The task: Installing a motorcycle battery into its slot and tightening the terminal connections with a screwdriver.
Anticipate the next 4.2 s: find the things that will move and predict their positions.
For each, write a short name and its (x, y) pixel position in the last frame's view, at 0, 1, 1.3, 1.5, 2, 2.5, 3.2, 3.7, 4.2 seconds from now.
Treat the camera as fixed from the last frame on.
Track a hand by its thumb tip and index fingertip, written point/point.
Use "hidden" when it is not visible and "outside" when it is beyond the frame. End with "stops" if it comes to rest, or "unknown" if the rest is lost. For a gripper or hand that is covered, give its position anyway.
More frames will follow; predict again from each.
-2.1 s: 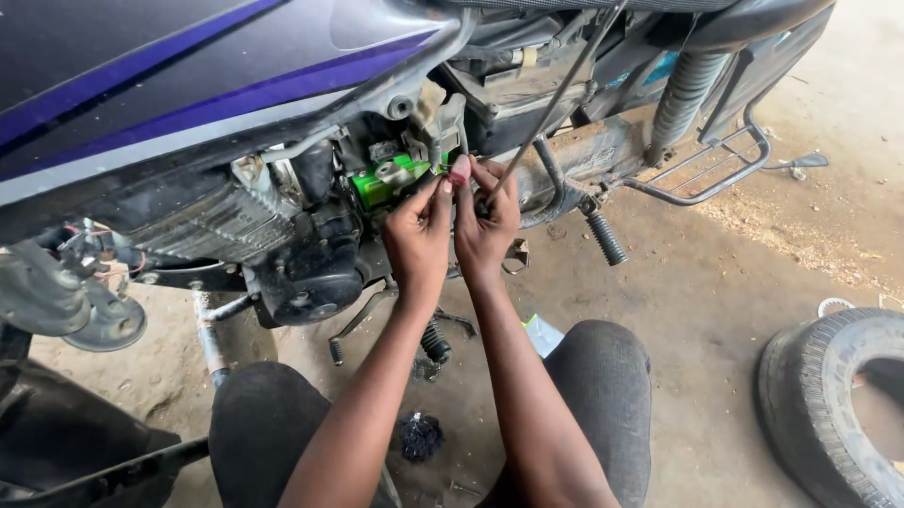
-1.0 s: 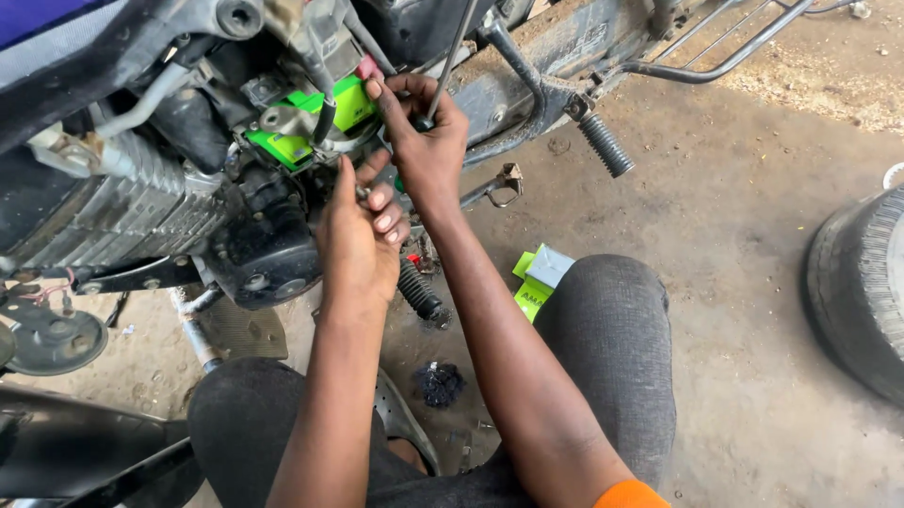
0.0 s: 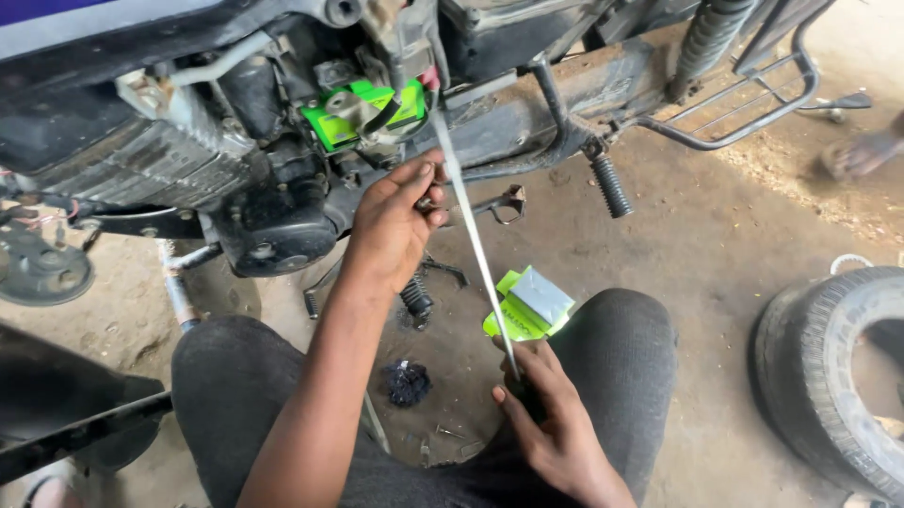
long screwdriver with green handle: (484, 271) (504, 316) (504, 313) (497, 301) (496, 251) (488, 254) (507, 239) (541, 212) (531, 226)
left hand: (422, 164)/(441, 152) (424, 148)/(441, 144) (421, 152)/(439, 150) (421, 152)/(438, 151) (425, 113)/(440, 124) (423, 106)/(433, 117) (432, 109)/(436, 115) (453, 109)/(469, 112) (459, 102)/(471, 105)
right hand: (496, 391)/(497, 337) (525, 422)/(532, 369) (526, 412)/(538, 363) (525, 412)/(537, 362) (518, 358)/(528, 308) (505, 363)/(521, 315) (539, 358)/(548, 307) (584, 319)/(588, 261) (567, 344)/(574, 283)

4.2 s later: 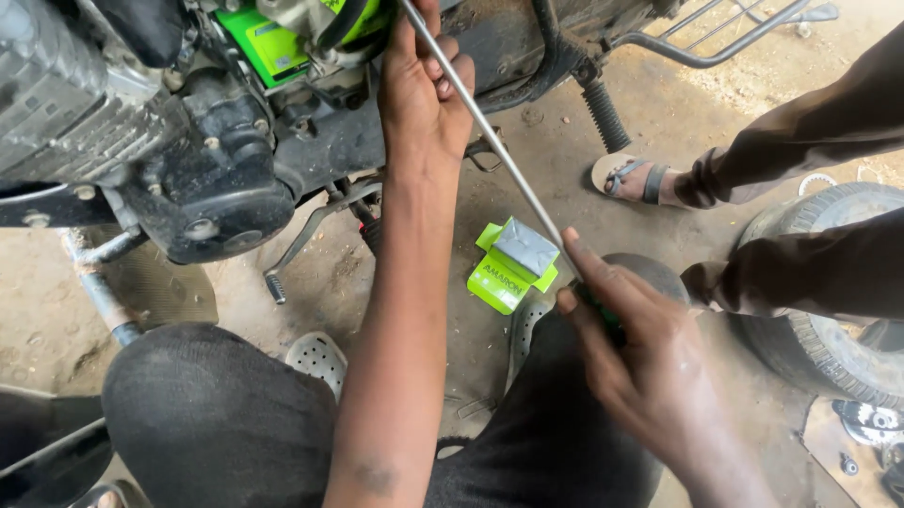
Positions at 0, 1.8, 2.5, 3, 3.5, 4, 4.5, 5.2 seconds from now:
long screwdriver with green handle: (508, 162) (545, 154) (581, 172) (614, 203) (616, 193) (614, 204) (621, 194) (614, 199)
left hand: (405, 4)/(421, 8) (486, 68)/(549, 88) (547, 77)/(592, 108) (563, 101)/(593, 126) (565, 97)/(620, 122) (590, 119)/(606, 167) (593, 117)/(595, 150) (574, 110)/(595, 129)

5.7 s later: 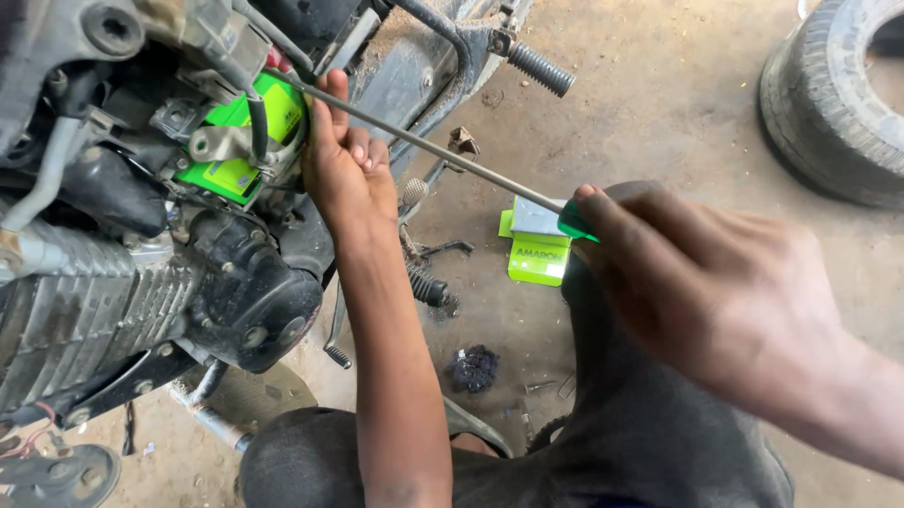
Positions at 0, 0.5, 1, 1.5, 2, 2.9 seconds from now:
long screwdriver with green handle: (501, 181) (513, 179) (530, 176) (490, 177) (481, 197) (468, 216)
left hand: (305, 103)/(328, 77) (314, 99)/(328, 76) (307, 99)/(324, 74) (351, 114)/(397, 91) (366, 127)/(415, 107) (363, 155)/(397, 118)
right hand: (594, 252)/(583, 181) (599, 261)/(612, 202) (599, 273)/(618, 212) (579, 262)/(584, 195) (561, 274)/(540, 211) (529, 260)/(495, 256)

